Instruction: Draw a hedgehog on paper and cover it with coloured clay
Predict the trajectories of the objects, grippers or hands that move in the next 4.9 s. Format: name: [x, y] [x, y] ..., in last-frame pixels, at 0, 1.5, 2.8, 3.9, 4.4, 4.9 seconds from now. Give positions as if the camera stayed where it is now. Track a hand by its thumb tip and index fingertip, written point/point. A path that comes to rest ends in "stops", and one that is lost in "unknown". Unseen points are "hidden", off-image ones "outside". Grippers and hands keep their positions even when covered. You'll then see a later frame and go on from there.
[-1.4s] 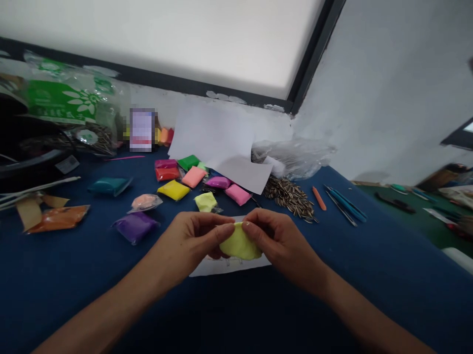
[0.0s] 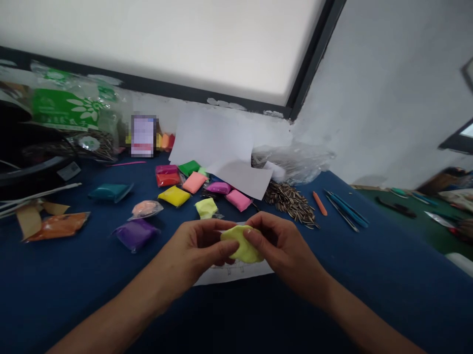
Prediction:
flattened pale yellow clay piece: [242, 244] [184, 189] [175, 192] [207, 214] stops
small plastic bag of pale yellow clay: [207, 207] [207, 207] [212, 198] [224, 219] [225, 219] [226, 222]
left hand: [249, 238]/[244, 238] [197, 196]/[198, 189] [191, 187]/[188, 187] [214, 209]/[215, 202] [222, 208]/[218, 203] [231, 208]/[224, 208]
right hand: [240, 229]/[242, 240] [235, 221]/[233, 231] [218, 212]/[221, 210] [227, 232]/[225, 225] [227, 234]/[225, 232] [226, 236]/[237, 250]

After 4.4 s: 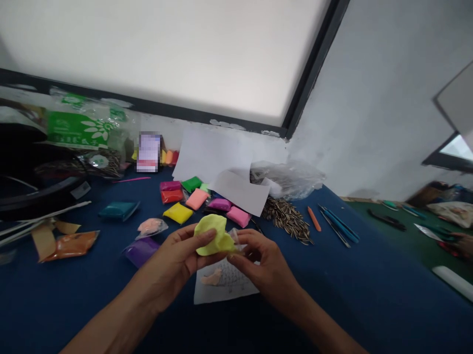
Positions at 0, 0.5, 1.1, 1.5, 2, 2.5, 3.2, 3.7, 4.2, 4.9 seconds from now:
flattened pale yellow clay piece: [210, 235] [213, 237] [211, 236] [210, 237] [207, 232] [210, 237] [193, 221] [228, 250] [234, 263] [234, 264]
small plastic bag of pale yellow clay: [227, 241] [228, 245] [226, 246] [224, 248] [219, 241] [217, 259] [211, 226] [205, 225] stops
left hand: [225, 230]/[221, 225] [233, 234]/[227, 231] [229, 231]/[221, 230] [226, 230]/[220, 228] [219, 226]/[216, 226] [228, 233]/[224, 232] [211, 214]/[208, 211] [239, 253]/[236, 245] [251, 261]/[252, 258] [245, 247]/[245, 259]
right hand: [229, 254]/[227, 251] [228, 256]/[238, 269] [237, 252]/[248, 255] [243, 236]/[248, 239] [245, 238]/[255, 235] [229, 235]/[248, 250] [214, 213]/[232, 220] [245, 235]/[246, 239] [246, 249]/[235, 252] [266, 250]/[262, 262]

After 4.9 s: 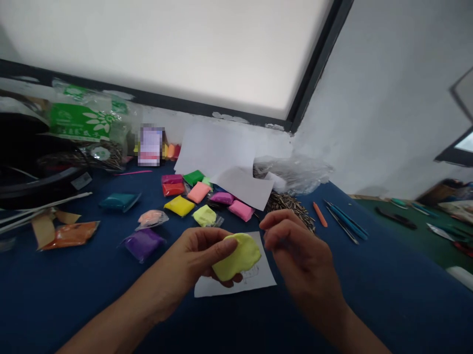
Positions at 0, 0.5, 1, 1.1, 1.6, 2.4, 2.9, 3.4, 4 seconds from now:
flattened pale yellow clay piece: [236, 256] [239, 265] [237, 264] [237, 261] [236, 265] [240, 268] [241, 271] [242, 273] [235, 251]
left hand: [248, 238]/[248, 252] [253, 247]/[243, 252] [250, 250]/[242, 264] [251, 249]/[243, 265] [251, 267]/[236, 256] [250, 273]/[237, 273] [255, 275]/[237, 275] [254, 281]/[242, 276] [253, 249]/[242, 251]
right hand: [271, 242]/[267, 254] [240, 248]/[242, 249] [241, 247]/[245, 260] [242, 245]/[241, 255] [238, 257]/[237, 256] [238, 260]/[234, 250] [239, 260]/[239, 263] [239, 254]/[244, 272] [259, 228]/[253, 245]

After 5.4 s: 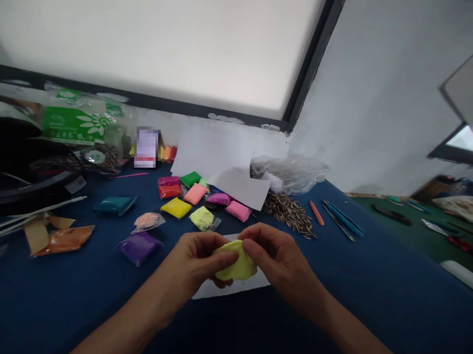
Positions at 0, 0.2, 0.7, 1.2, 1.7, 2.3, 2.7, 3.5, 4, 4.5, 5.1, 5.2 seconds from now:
flattened pale yellow clay piece: [236, 260] [237, 262] [232, 270] [233, 263] [233, 258] [240, 246] [243, 253] [240, 261] [240, 257] [238, 263] stops
left hand: [253, 249]/[242, 260] [252, 248]/[242, 256] [249, 253]/[240, 261] [245, 259]/[237, 247] [242, 238]/[235, 248] [236, 245]/[227, 233] [218, 248]/[224, 241] [210, 253]/[217, 246] [211, 253]/[218, 252] [211, 252]/[221, 250] [208, 254]/[227, 253] [208, 254]/[227, 253]
right hand: [241, 241]/[239, 250] [240, 243]/[238, 253] [241, 251]/[217, 248] [240, 249]/[221, 237] [240, 242]/[235, 237] [237, 238]/[246, 236] [242, 244]/[242, 242] [239, 248]/[241, 250] [239, 246]/[239, 247] [239, 254]/[234, 250] [232, 264]/[221, 261] [232, 265]/[221, 262]

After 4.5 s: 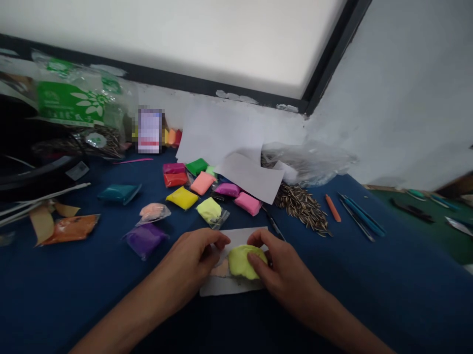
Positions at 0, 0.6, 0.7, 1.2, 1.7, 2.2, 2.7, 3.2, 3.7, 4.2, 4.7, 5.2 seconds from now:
left hand: [219, 249]/[230, 245] [217, 250]/[236, 249] [216, 251]/[236, 250] [212, 252]/[233, 258] [211, 254]/[237, 258] [214, 254]/[236, 261] [213, 254]/[237, 259] [215, 253]/[237, 256] [225, 265]/[228, 241] [231, 257]/[228, 242] [209, 263]/[236, 248] [235, 262]/[235, 245]
right hand: [249, 252]/[243, 248] [242, 263]/[230, 258] [241, 264]/[229, 259] [241, 266]/[227, 256] [247, 258]/[241, 254] [244, 277]/[235, 274] [238, 286]/[230, 275] [240, 282]/[228, 266] [250, 269]/[230, 255] [241, 267]/[228, 262] [249, 269]/[234, 254] [250, 272]/[237, 257]

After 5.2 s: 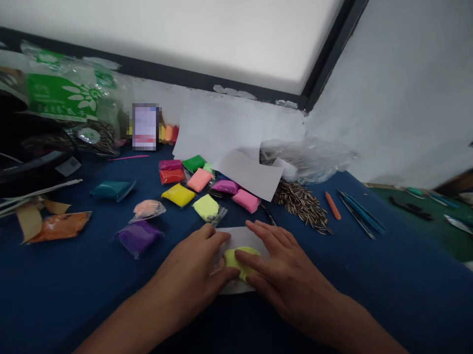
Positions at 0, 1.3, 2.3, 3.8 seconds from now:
left hand: [232, 260]/[233, 243] [228, 284]/[255, 258] [214, 281]/[257, 261] [214, 284]/[255, 265]
right hand: [248, 271]/[235, 256] [264, 254]/[255, 259] [258, 272]/[251, 269] [255, 275]/[252, 275]

